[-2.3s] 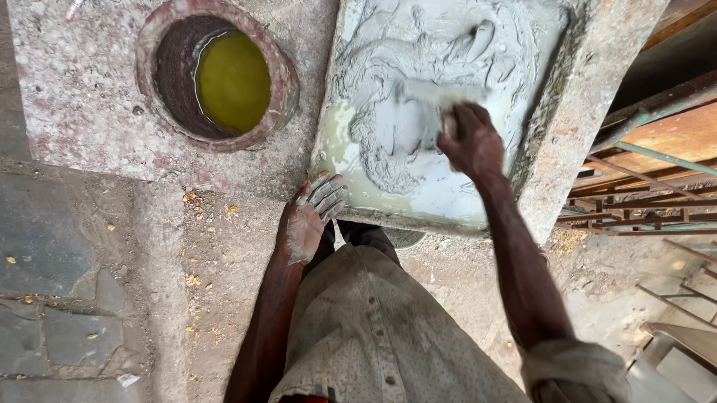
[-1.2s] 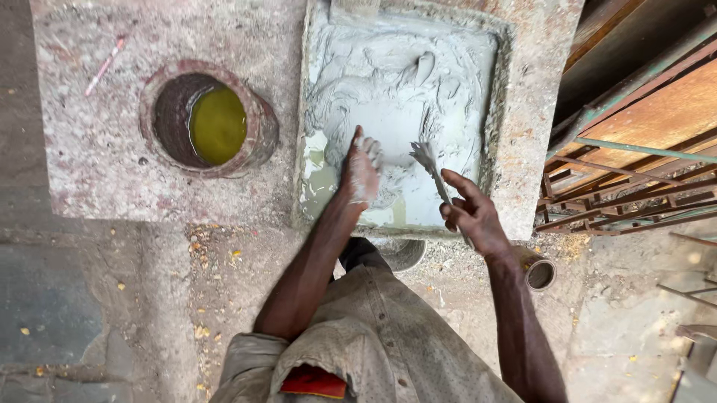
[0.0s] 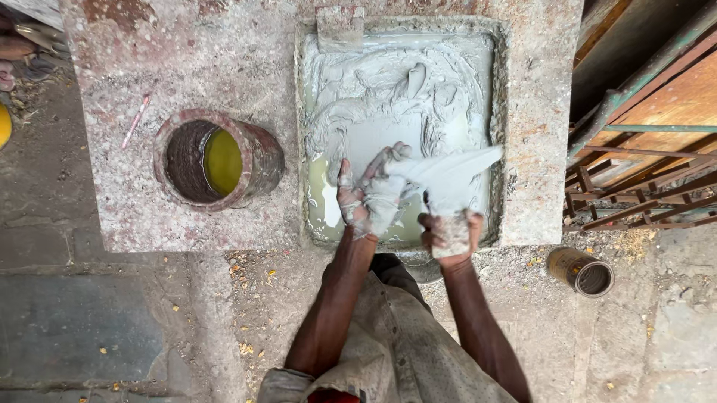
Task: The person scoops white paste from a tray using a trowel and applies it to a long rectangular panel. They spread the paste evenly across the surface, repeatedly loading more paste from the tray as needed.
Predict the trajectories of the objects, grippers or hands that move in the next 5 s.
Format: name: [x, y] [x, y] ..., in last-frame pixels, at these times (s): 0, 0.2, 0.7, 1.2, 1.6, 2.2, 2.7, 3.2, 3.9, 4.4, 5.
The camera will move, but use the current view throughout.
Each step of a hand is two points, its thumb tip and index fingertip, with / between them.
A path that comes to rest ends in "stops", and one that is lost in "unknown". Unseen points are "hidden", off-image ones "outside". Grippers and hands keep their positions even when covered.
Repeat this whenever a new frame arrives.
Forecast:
T-shaped putty trowel: [448, 193] [459, 204] [402, 224] [386, 258] [404, 259] [264, 337] outside outside outside outside outside
left hand: [337, 164]/[386, 152] [330, 157]/[380, 150] [372, 135]/[412, 136] [333, 153]/[324, 101] [330, 221]/[338, 149] [144, 380]/[173, 306] outside outside outside outside outside
right hand: [481, 219]/[447, 188] [469, 217]/[450, 192] [429, 220]/[396, 206] [428, 251]/[379, 256] [436, 248]/[386, 249] [297, 382]/[261, 334] outside outside outside outside outside

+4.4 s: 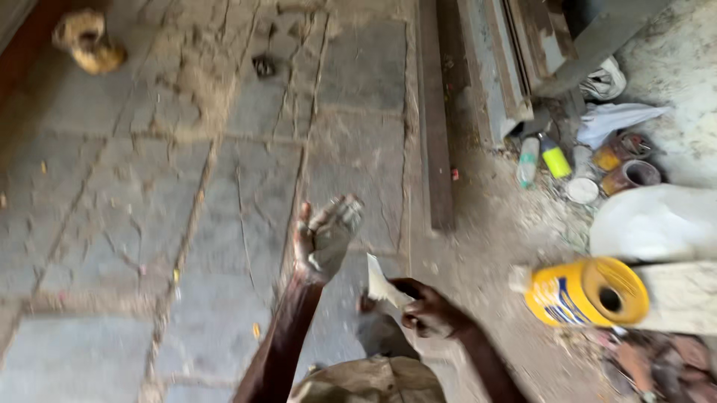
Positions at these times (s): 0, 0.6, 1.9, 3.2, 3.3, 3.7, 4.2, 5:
T-shaped putty trowel: [388, 289] [420, 85] outside outside stops
left hand: [305, 209]/[344, 200] outside/[334, 10] outside outside stops
right hand: [402, 303]/[385, 280] [422, 87]/[423, 90] outside outside stops

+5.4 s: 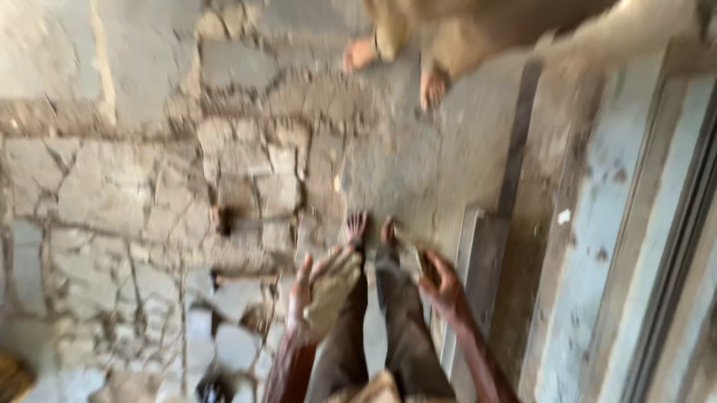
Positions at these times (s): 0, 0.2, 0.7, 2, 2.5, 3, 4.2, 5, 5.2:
T-shaped putty trowel: [421, 253] [417, 254] hidden [408, 262] [395, 336] [402, 365] [442, 363] outside outside
left hand: [302, 265]/[336, 245] [298, 268]/[329, 244] [297, 207]/[328, 195] [331, 249]/[371, 212] [373, 250]/[397, 215] [403, 297]/[419, 195] [368, 246]/[466, 216] [397, 315]/[476, 331] [384, 317]/[460, 333]
right hand: [418, 281]/[429, 255] [415, 266]/[428, 241] [402, 235]/[415, 210] [413, 296]/[407, 252] [446, 330]/[387, 357] [452, 348]/[377, 379] outside/[486, 384] unknown

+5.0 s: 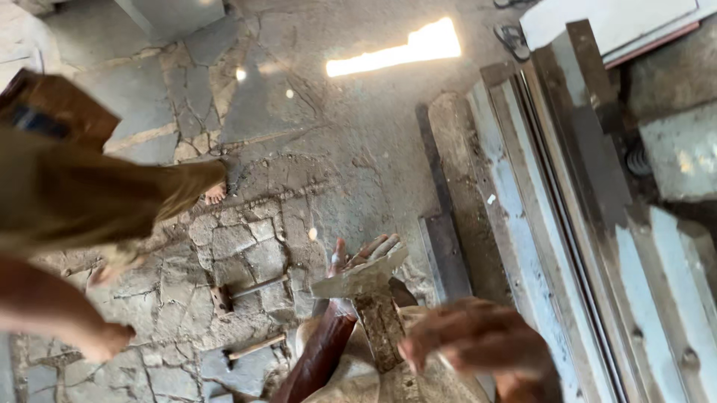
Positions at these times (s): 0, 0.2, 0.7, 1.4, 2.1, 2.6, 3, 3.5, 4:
T-shaped putty trowel: [370, 291] [362, 296] [441, 311] outside outside outside outside outside outside
left hand: [338, 240]/[387, 239] [332, 245]/[381, 245] [426, 251]/[467, 277] outside outside outside outside outside outside
right hand: [495, 402]/[450, 344] [400, 322]/[401, 277] [398, 353]/[447, 325] outside outside outside outside outside outside

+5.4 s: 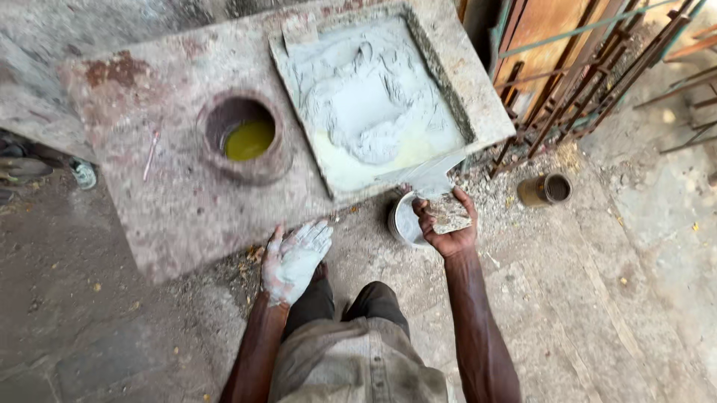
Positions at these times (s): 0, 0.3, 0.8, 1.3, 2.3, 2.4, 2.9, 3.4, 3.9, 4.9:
T-shaped putty trowel: [435, 190] [423, 147] [391, 121] [387, 82] [383, 88] [382, 107] [412, 86] [396, 106] [432, 75] [417, 102]
left hand: [277, 233]/[315, 225] [284, 182]/[316, 174] [303, 156]/[327, 148] [297, 164]/[319, 151] [311, 167]/[332, 154] [312, 163]/[335, 146] [351, 110]/[349, 111] [336, 89]/[360, 64] [344, 83]/[369, 51] [368, 66]/[389, 89]
right hand: [457, 194]/[427, 191] [437, 138]/[413, 145] [401, 103]/[384, 111] [391, 93]/[390, 94] [392, 120]/[392, 103] [394, 130]/[392, 113] [432, 106]/[423, 81] [409, 131]/[396, 99] [448, 84]/[424, 85] [437, 94]/[413, 106]

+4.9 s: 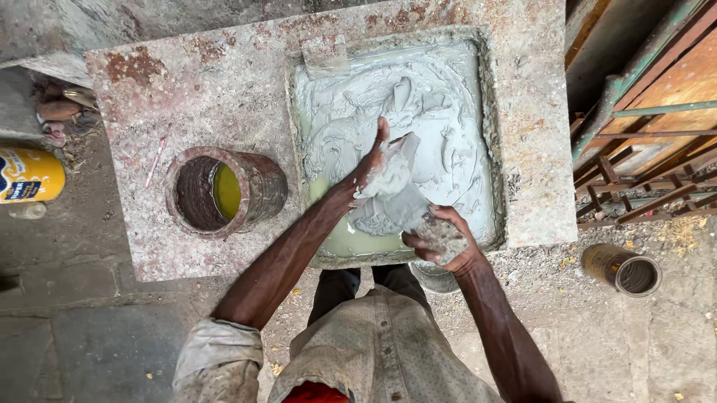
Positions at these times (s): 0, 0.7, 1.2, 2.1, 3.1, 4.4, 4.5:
T-shaped putty trowel: [410, 208] [443, 175] [386, 190] [407, 175] [406, 179] [394, 203] [397, 207]
left hand: [375, 126]/[408, 146] [339, 114]/[360, 112] [315, 145]/[343, 121] [319, 156]/[346, 147] [300, 129]/[331, 107] [365, 129]/[395, 134] [380, 126]/[404, 128]
right hand: [438, 209]/[405, 209] [439, 212]/[437, 173] [399, 236]/[397, 196] [422, 213]/[421, 175] [414, 211]/[413, 170] [418, 200]/[392, 201] [425, 208]/[391, 209]

